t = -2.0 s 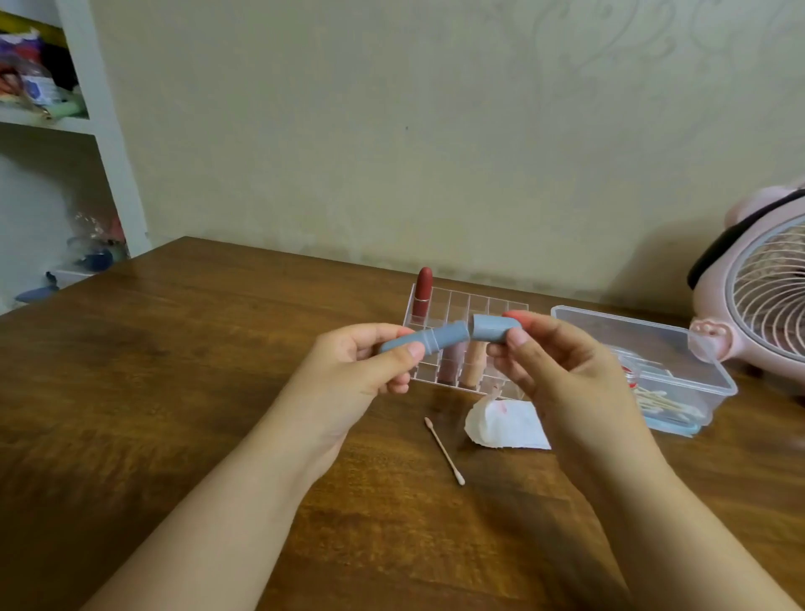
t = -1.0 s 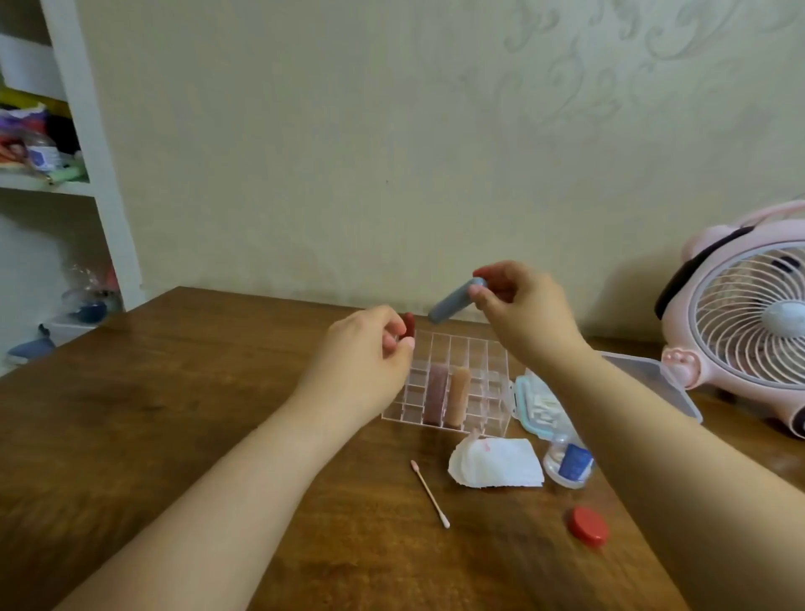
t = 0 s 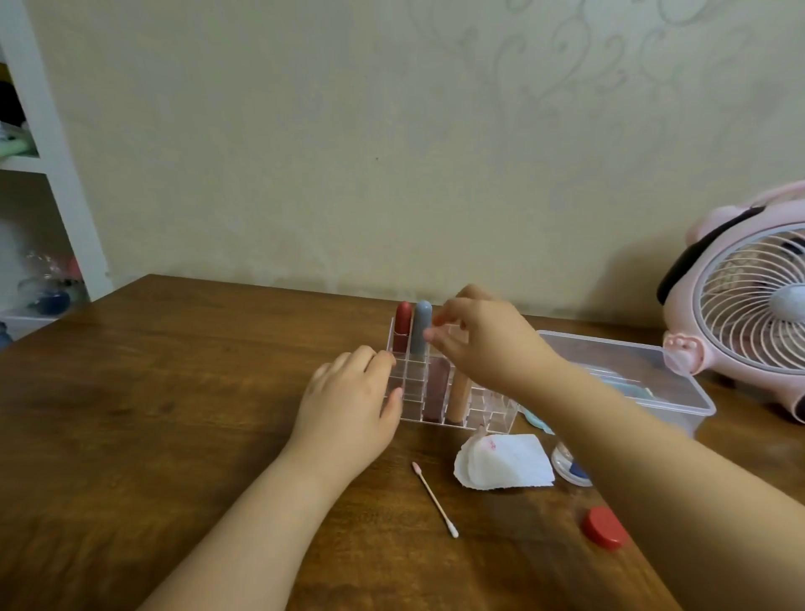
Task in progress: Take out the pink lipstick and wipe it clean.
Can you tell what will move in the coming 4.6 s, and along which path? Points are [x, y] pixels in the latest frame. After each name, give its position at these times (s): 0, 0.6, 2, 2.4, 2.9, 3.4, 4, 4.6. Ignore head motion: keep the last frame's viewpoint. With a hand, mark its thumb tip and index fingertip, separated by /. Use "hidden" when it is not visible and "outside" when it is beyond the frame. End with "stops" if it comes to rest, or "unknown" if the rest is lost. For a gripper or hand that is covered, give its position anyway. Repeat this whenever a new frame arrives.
pink lipstick: [435, 392] [452, 361] [401, 390] [409, 390] [454, 421] [484, 438] [473, 417] [447, 404]
pink lipstick cap: [439, 369] [476, 331] [442, 453] [441, 453] hidden hidden hidden hidden
left hand: [407, 372]/[404, 338] [479, 381]/[467, 337] [408, 412]/[405, 396] [412, 410]/[412, 393] [460, 446]/[469, 433] [490, 438]/[517, 474] [496, 453]/[475, 444] [457, 423]/[468, 425]
right hand: [422, 324]/[430, 314] [461, 330]/[471, 325] [432, 447]/[423, 428] [429, 457]/[423, 418] [470, 402]/[450, 381] [495, 401]/[457, 414] [494, 406]/[453, 398] [492, 409]/[482, 377]

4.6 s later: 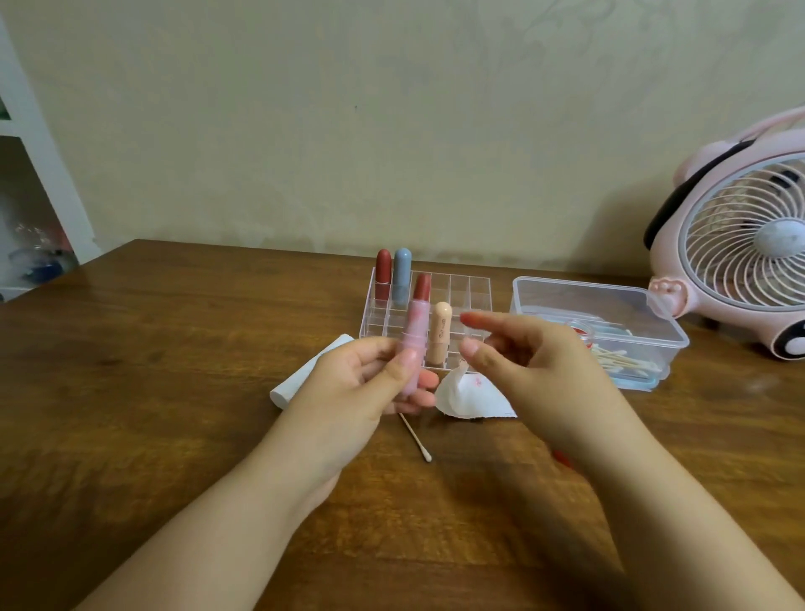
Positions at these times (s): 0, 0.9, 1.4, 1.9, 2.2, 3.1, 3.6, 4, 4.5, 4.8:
pink lipstick: [415, 334] [424, 341] [422, 328] [430, 329] [424, 325] [437, 327] [455, 318] [456, 316] [461, 311] [465, 308]
stained white tissue: [474, 396] [444, 381] [472, 352] [460, 332] [500, 321] [439, 331] [439, 337] [441, 334] [437, 326] [440, 338]
left hand: [423, 350]/[435, 353] [431, 359]/[444, 357] [430, 341]/[440, 347] [438, 350]/[445, 365] [433, 344]/[451, 360] [444, 370]/[458, 348] [437, 338]/[477, 366] [455, 372]/[457, 370] [453, 358]/[443, 355] [439, 354]/[475, 389]
right hand: [459, 337]/[451, 309] [465, 328]/[470, 335] [489, 327]/[488, 329] [467, 322]/[465, 339] [520, 306]/[515, 317] [451, 324]/[423, 308] [455, 317]/[421, 347] [456, 315]/[426, 346] [462, 321]/[427, 345] [460, 307]/[431, 343]

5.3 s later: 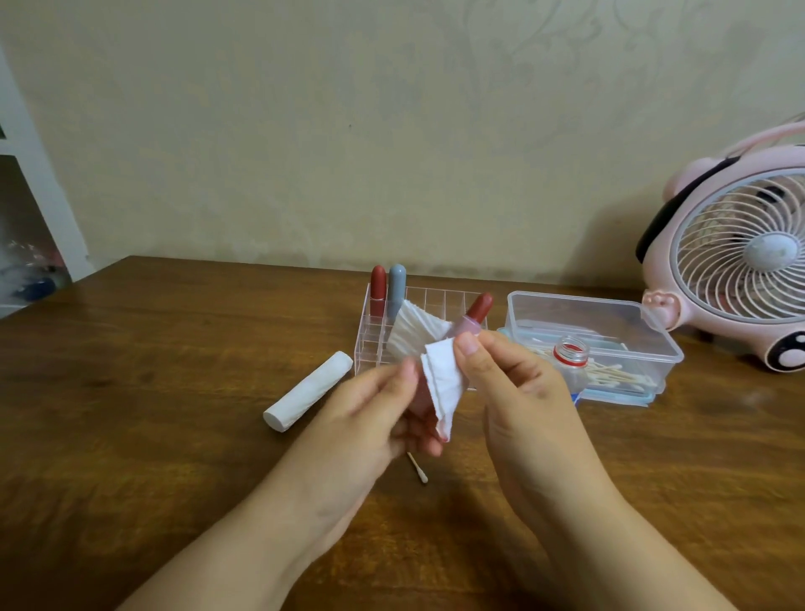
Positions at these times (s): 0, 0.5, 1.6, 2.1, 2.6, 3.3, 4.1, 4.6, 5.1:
pink lipstick: [460, 331] [457, 333] [445, 342] [435, 348] [361, 342] [362, 359] [363, 378] [366, 384] [367, 351]
stained white tissue: [431, 362] [431, 365] [422, 371] [426, 396] [473, 406] [466, 469] stops
cotton swab: [416, 467] [416, 467] [416, 467] [416, 467] [416, 467] [389, 453] [430, 401] [440, 417] [431, 455]
left hand: [430, 375]/[463, 393] [424, 375]/[466, 391] [448, 390]/[447, 377] [434, 397]/[425, 387] [383, 361]/[379, 353] [376, 383]/[367, 368] [383, 404]/[369, 387] [382, 400]/[364, 372] [419, 397]/[427, 353]
right hand: [460, 340]/[425, 367] [453, 337]/[425, 365] [444, 345]/[412, 362] [432, 354]/[418, 366] [471, 370]/[452, 357] [389, 445]/[399, 443] [439, 400]/[433, 390] [448, 413]/[443, 423] [430, 418]/[445, 421]

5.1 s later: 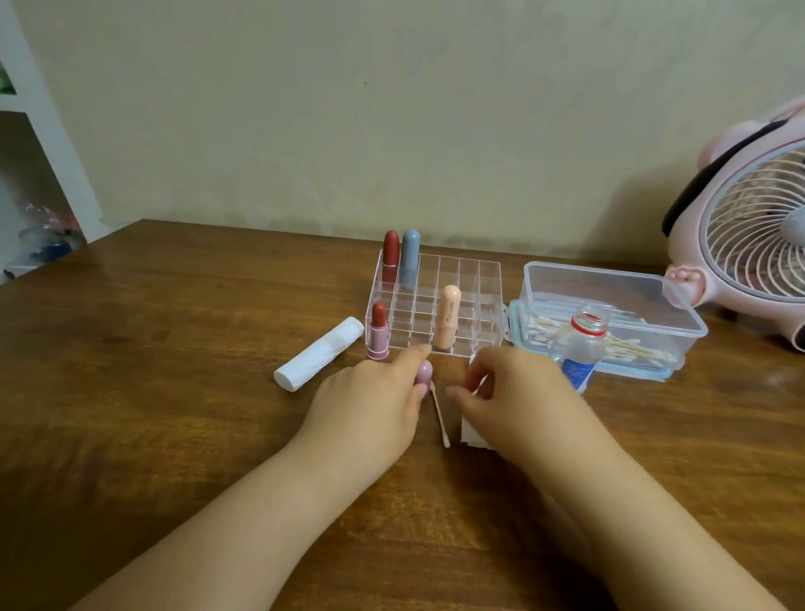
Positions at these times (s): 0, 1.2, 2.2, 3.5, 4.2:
pink lipstick cap: [423, 374] [434, 350] [446, 361] [396, 397] [395, 407]
stained white tissue: [473, 431] [488, 397] [493, 384] [474, 370] [562, 388]
cotton swab: [439, 415] [439, 415] [439, 415] [439, 415] [446, 400]
left hand: [431, 361]/[440, 318] [432, 344]/[444, 333] [451, 372]/[455, 344] [418, 404]/[403, 393] [413, 385]/[363, 392]
right hand: [441, 382]/[456, 386] [466, 358]/[463, 342] [462, 357]/[469, 383] [461, 367]/[456, 337] [440, 388]/[445, 390]

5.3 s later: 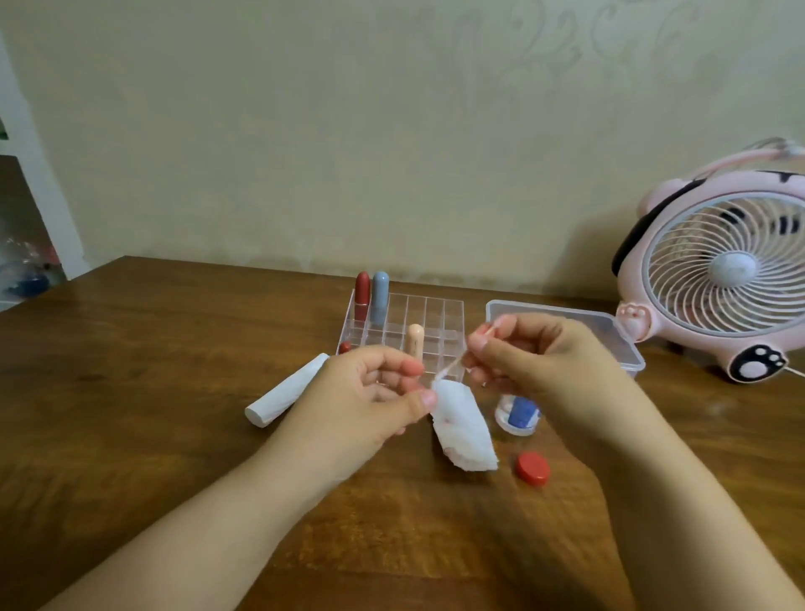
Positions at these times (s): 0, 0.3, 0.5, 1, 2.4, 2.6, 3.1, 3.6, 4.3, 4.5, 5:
pink lipstick: [346, 349] [346, 349] [346, 349] [346, 349] [346, 349] [346, 349] [346, 363] [347, 374] [350, 349] [356, 344] [374, 357]
cotton swab: [460, 358] [583, 330] [591, 339] [591, 359] [596, 348] [592, 350] [497, 324] [405, 359] [398, 347] [410, 335] [409, 347]
small clear bottle with blue label: [518, 411] [518, 411] [532, 381] [530, 367] [528, 390] [528, 394] [527, 389] [527, 389] [527, 389] hidden hidden
left hand: [435, 394]/[429, 374] [532, 394]/[505, 344] [564, 409]/[515, 352] [533, 383]/[532, 330] [548, 403]/[521, 369] [547, 409]/[515, 355] [418, 353]/[418, 329] [359, 396]/[338, 351] [375, 370]/[366, 352] [372, 366]/[373, 346] [387, 390]/[388, 356]
right hand: [467, 343]/[463, 353] [590, 318]/[583, 325] [593, 332]/[591, 337] [575, 357]/[572, 359] [595, 352]/[597, 360] [587, 354]/[585, 358] [502, 320]/[494, 329] [416, 361]/[411, 365] [421, 354]/[408, 354] [425, 342]/[420, 344] [420, 351]/[412, 351]

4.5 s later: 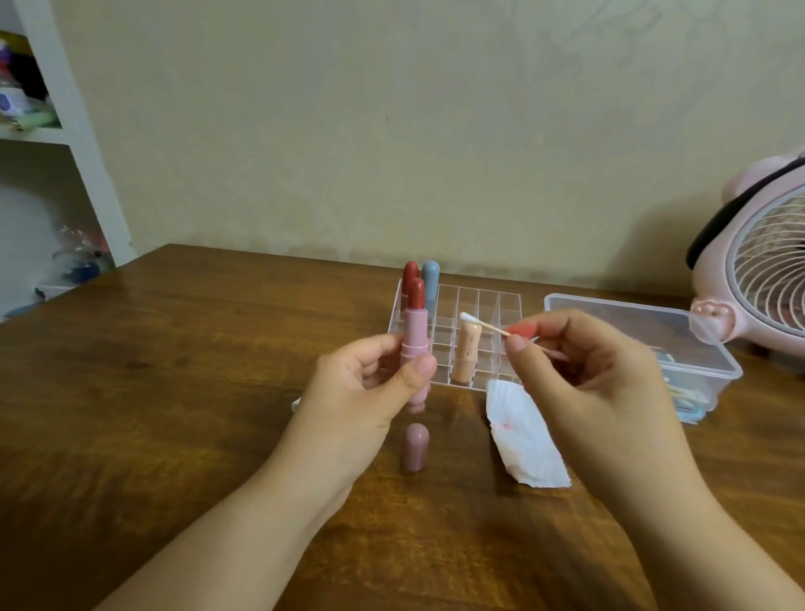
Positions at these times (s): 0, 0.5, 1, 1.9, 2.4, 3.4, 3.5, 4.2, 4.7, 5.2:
pink lipstick: [415, 339] [436, 355] [439, 358] [439, 357] [444, 358] [442, 359] [439, 356] [439, 355] [448, 356] [442, 353]
cotton swab: [503, 333] [501, 342] [502, 344] [506, 341] [510, 341] [505, 346] [505, 346] [512, 344] stops
left hand: [439, 365]/[435, 342] [455, 392]/[451, 353] [459, 396]/[455, 353] [458, 397]/[452, 355] [464, 400]/[457, 355] [439, 373]/[467, 361] [438, 375]/[462, 366] [444, 374]/[460, 361] [452, 378]/[468, 362] [437, 366]/[469, 365]
right hand: [502, 339]/[499, 342] [497, 351]/[491, 350] [499, 348]/[493, 358] [503, 345]/[497, 357] [510, 342]/[504, 356] [499, 347]/[499, 363] [502, 349]/[498, 365] [509, 346]/[504, 359] [514, 343]/[510, 359] [515, 341]/[511, 357]

